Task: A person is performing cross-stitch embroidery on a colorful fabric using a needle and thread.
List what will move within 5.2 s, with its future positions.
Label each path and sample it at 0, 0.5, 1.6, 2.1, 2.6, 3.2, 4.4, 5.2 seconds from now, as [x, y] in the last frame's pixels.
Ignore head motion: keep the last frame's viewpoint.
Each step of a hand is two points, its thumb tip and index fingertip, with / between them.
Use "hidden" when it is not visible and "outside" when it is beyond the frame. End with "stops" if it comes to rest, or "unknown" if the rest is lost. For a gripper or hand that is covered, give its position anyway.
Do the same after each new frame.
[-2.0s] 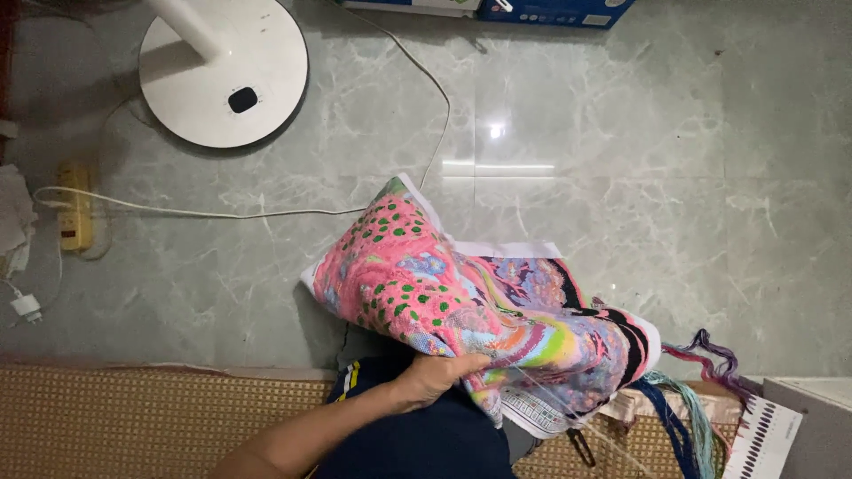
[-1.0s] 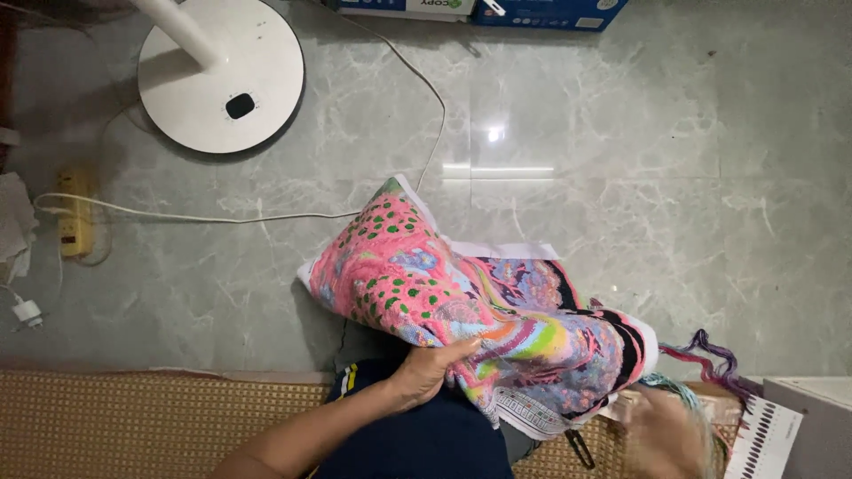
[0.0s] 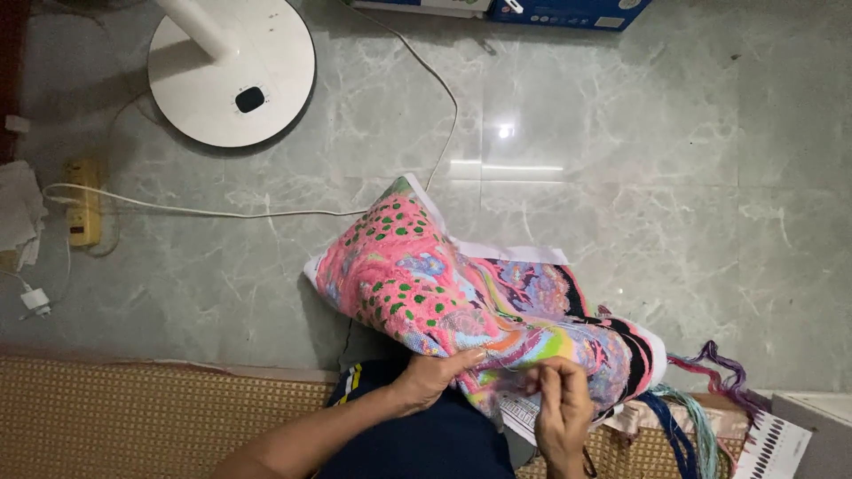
needle with pale thread: [530, 369] [491, 350] [489, 348] [489, 352] [485, 352] [489, 349] [516, 371] [566, 268]
left hand: [477, 358]/[487, 344] [474, 358]/[484, 336] [478, 358]/[482, 345] [474, 354]/[478, 327] [473, 355]/[479, 328] [478, 362]/[484, 345] stops
right hand: [546, 371]/[540, 363] [503, 374]/[498, 349] [485, 369]/[494, 343] [495, 361]/[494, 351] [493, 361]/[492, 354] [495, 352]/[497, 353] [793, 406]/[798, 342] [575, 270]/[576, 274]

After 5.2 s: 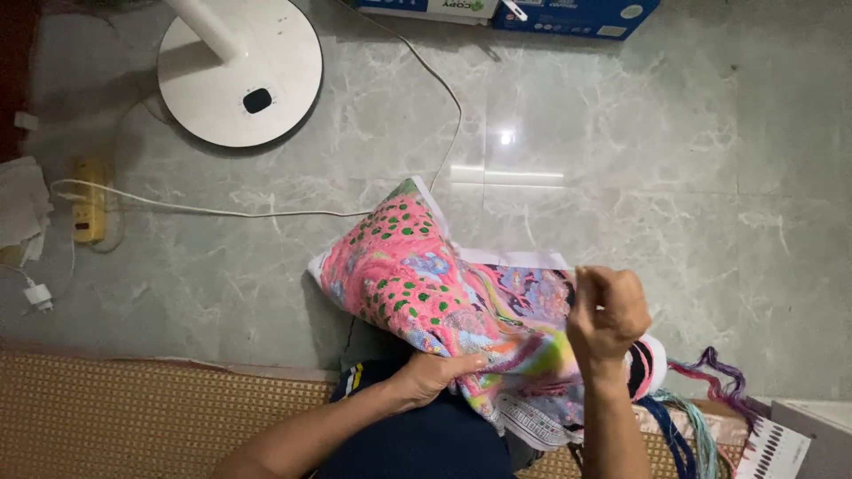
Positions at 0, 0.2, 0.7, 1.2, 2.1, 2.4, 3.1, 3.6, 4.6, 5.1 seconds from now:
needle with pale thread: [572, 270] [575, 290] [494, 349] [492, 348] [491, 346] [491, 345] [487, 349] [487, 351] [482, 350] [581, 405]
right hand: [582, 273]/[583, 276] [589, 294]/[605, 292] [508, 376]/[503, 349] [503, 374]/[500, 348] [497, 359]/[496, 347] [499, 358]/[497, 347] [495, 359]/[491, 351] [495, 358]/[492, 356] [483, 362]/[487, 345] [585, 392]/[549, 395]

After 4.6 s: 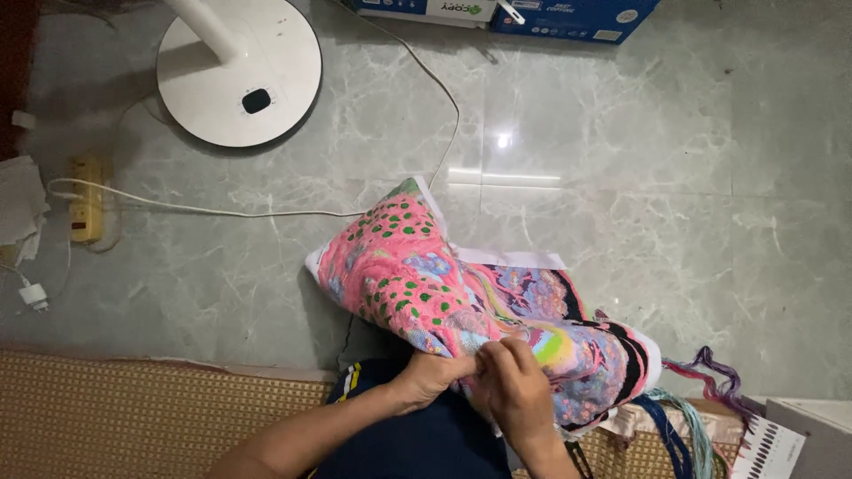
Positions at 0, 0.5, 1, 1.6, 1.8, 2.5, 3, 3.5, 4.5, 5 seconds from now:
needle with pale thread: [481, 351] [580, 404] [549, 388] [515, 382] [537, 402] [485, 353] stops
right hand: [482, 363]/[486, 346] [584, 392]/[548, 395] [513, 382]/[515, 359] [523, 399]/[524, 396] [549, 417]/[552, 421] [498, 371]/[490, 351] [507, 376]/[500, 354] [505, 375]/[498, 352] [496, 371]/[493, 348] [497, 359]/[495, 351]

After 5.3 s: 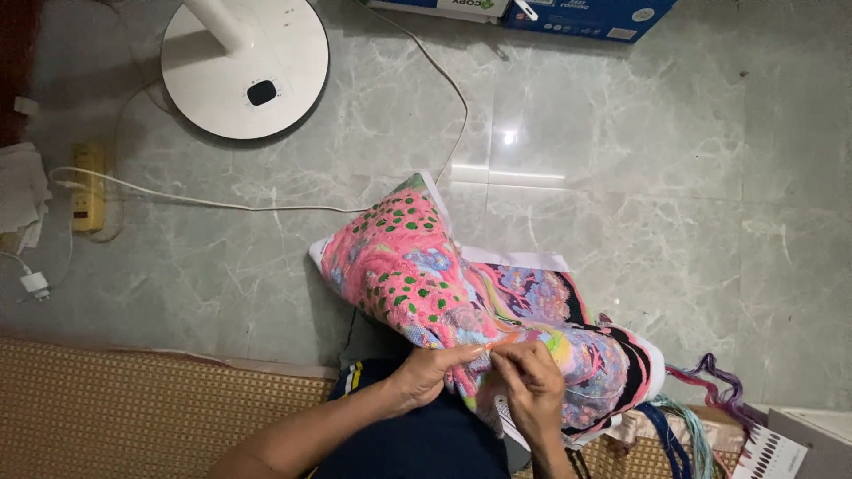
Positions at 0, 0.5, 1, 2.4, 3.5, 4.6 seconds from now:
needle with pale thread: [489, 349] [487, 350] [488, 348] [471, 342] hidden [610, 258]
right hand: [495, 360]/[492, 351] [495, 362]/[491, 353] [496, 357]/[496, 354] [482, 352]/[480, 328] unknown

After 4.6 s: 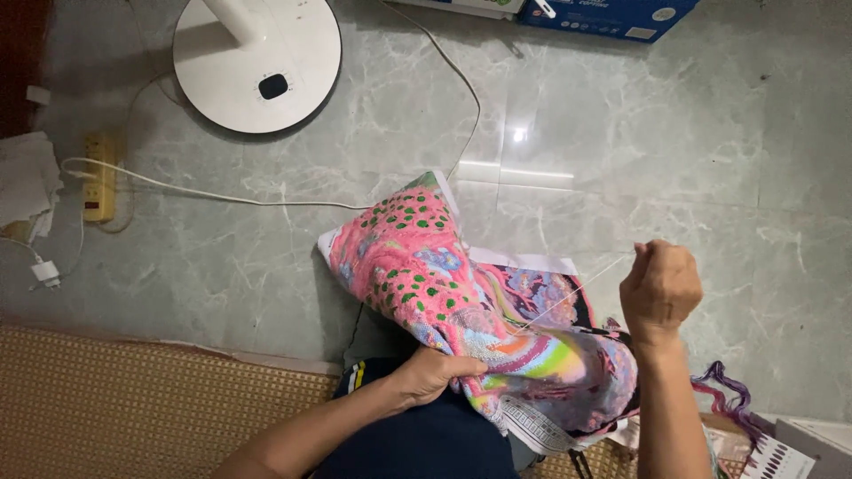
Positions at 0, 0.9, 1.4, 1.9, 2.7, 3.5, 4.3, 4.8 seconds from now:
needle with pale thread: [620, 259] [499, 350] [498, 349] [496, 348] [494, 349] [498, 351] [497, 355] [494, 364]
right hand: [644, 244]/[647, 250] [502, 367]/[506, 345] [509, 373]/[507, 348] [506, 373]/[502, 345] [501, 361]/[499, 352] [503, 359]/[506, 348] [487, 363]/[499, 357] unknown

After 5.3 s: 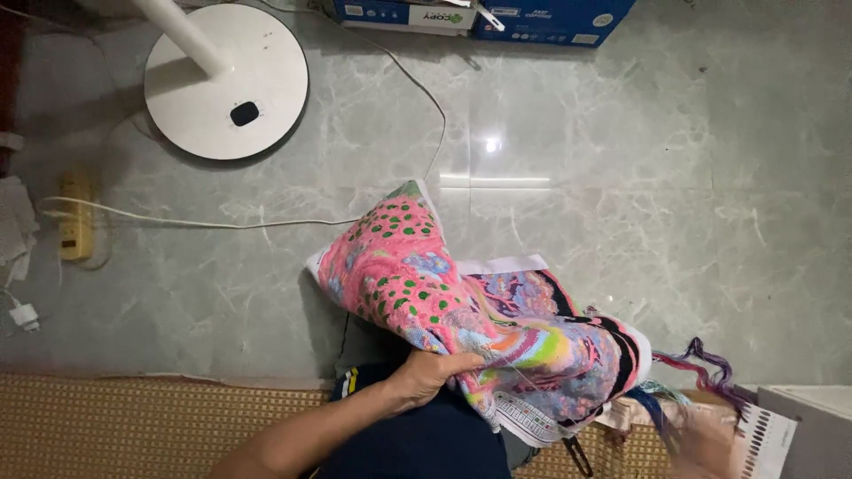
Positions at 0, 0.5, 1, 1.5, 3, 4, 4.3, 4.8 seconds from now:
needle with pale thread: [484, 369] [482, 378] [539, 375] [499, 359] [487, 347] stops

